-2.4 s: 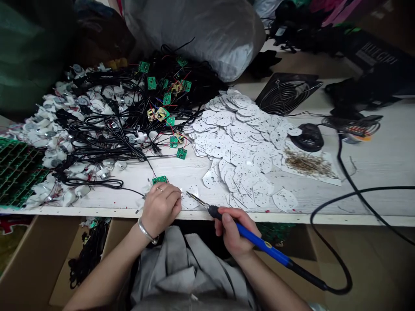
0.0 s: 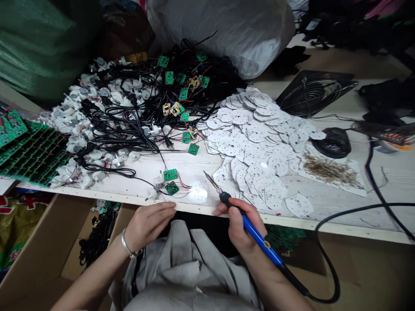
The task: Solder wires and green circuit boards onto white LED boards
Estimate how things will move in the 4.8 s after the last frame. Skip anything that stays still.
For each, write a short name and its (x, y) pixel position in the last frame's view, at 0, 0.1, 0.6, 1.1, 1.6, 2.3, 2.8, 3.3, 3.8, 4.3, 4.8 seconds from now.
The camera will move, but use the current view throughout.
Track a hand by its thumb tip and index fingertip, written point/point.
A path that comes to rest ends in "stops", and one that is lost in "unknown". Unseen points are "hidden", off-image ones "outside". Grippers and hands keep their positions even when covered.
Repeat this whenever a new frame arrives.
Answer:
blue soldering iron: (252, 229) (250, 230) (247, 228) (253, 228) (257, 229) (253, 228) (253, 227) (256, 228) (219, 219) (250, 224) (276, 203)
left hand: (169, 215)/(176, 212) (170, 205)/(176, 202) (188, 186)/(187, 188) (192, 188)/(193, 191) (191, 188)/(192, 191) (191, 189)/(192, 191) (190, 189)/(192, 191) (190, 189)/(192, 191) (183, 189)/(185, 190) (180, 187)/(183, 186) (204, 148)/(206, 148)
right hand: (229, 207)/(228, 200) (228, 208)/(228, 200) (226, 209)/(225, 201) (232, 209)/(228, 202) (230, 206)/(222, 206) (225, 204)/(219, 205) (224, 204)/(219, 205) (234, 205)/(230, 197) (206, 203)/(203, 193) (235, 207)/(238, 198) (254, 190)/(267, 179)

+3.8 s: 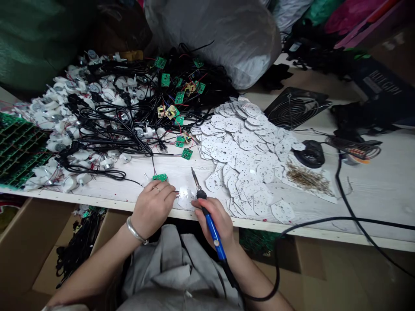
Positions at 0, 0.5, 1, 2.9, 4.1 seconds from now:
blue soldering iron: (211, 226) (240, 232) (264, 211) (201, 204) (247, 237)
green circuit board with wires and cable: (160, 179) (163, 178) hidden (166, 173) (166, 174)
green and yellow circuit board with cable: (187, 154) (187, 154) hidden (176, 177) (180, 181)
left hand: (176, 195)/(177, 196) (173, 193)/(176, 191) (198, 153)/(200, 154) (177, 196)/(179, 194) (181, 190)/(182, 197)
right hand: (198, 209)/(196, 200) (227, 214)/(230, 206) (245, 197)/(257, 187) (197, 195)/(194, 187) (226, 212)/(221, 204)

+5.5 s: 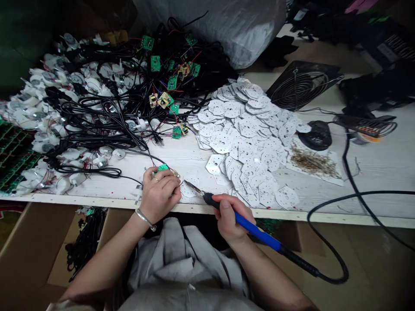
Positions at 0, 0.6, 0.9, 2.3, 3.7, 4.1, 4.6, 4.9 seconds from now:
blue soldering iron: (247, 225) (212, 213) (212, 209) (243, 227) (214, 212) (213, 210) (228, 214) (247, 230)
left hand: (177, 183)/(180, 188) (169, 186)/(170, 186) (181, 182)/(181, 185) stops
right hand: (221, 200)/(212, 200) (194, 194)/(191, 184) (197, 192)/(195, 182) (219, 203)/(209, 203) (201, 193)/(201, 185) (199, 191)/(199, 183) (210, 197)/(210, 190) (224, 206)/(215, 206)

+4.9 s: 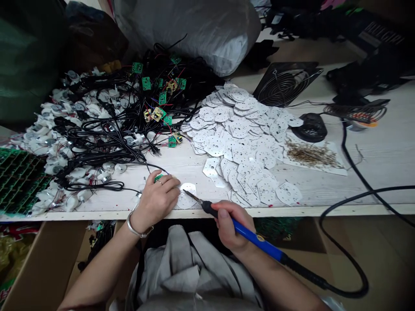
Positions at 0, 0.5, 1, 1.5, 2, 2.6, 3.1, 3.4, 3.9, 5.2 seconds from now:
blue soldering iron: (244, 231) (232, 235) (233, 231) (215, 218) (210, 215) (209, 210) (211, 215) (211, 220) (212, 220) (212, 214)
left hand: (178, 191)/(181, 192) (177, 192)/(179, 194) (178, 191)/(179, 194) (177, 192)/(179, 194) (179, 191)/(177, 195) (126, 172)/(127, 171) (119, 181)/(120, 171) (117, 202)/(121, 198) (129, 174)/(130, 174) (186, 193)/(188, 195)
right hand: (220, 208)/(212, 209) (210, 212)/(203, 212) (211, 209)/(204, 209) (200, 201)/(198, 193) (197, 202)/(194, 193) (198, 201)/(197, 192) (198, 201)/(197, 193) (195, 203)/(195, 195) (198, 202)/(195, 195) (199, 198)/(197, 189)

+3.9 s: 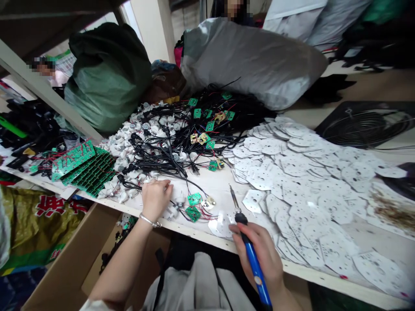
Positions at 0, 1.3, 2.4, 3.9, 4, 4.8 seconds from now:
blue soldering iron: (253, 259) (255, 252) (313, 301) (322, 304) (320, 303) (316, 295)
white LED board: (220, 225) (231, 222) (236, 227) stops
green circuit board with wires and cable: (195, 199) (203, 194) stops
left hand: (171, 184)/(170, 184) (223, 218)/(224, 222) (221, 216)/(221, 223) stops
right hand: (237, 233)/(235, 224) (240, 228)/(238, 218) (275, 257)/(263, 253) (281, 258)/(268, 253) (278, 258)/(266, 253) (277, 252)/(264, 251)

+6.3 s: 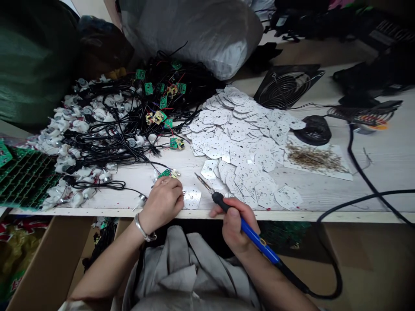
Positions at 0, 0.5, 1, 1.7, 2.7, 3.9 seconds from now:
blue soldering iron: (248, 230) (290, 206) (278, 203) (288, 209) (208, 215) (192, 210)
white LED board: (192, 198) (192, 198) (192, 198) (192, 198) (181, 200) (180, 204)
left hand: (181, 194)/(182, 198) (179, 196)/(183, 197) (171, 186)/(175, 185) (170, 169)/(181, 156) (149, 198)/(153, 189) (142, 188)/(142, 182)
right hand: (231, 209)/(225, 200) (262, 189)/(272, 179) (259, 192)/(267, 176) (271, 201)/(276, 185) (198, 205)/(196, 192) (177, 208)/(183, 189)

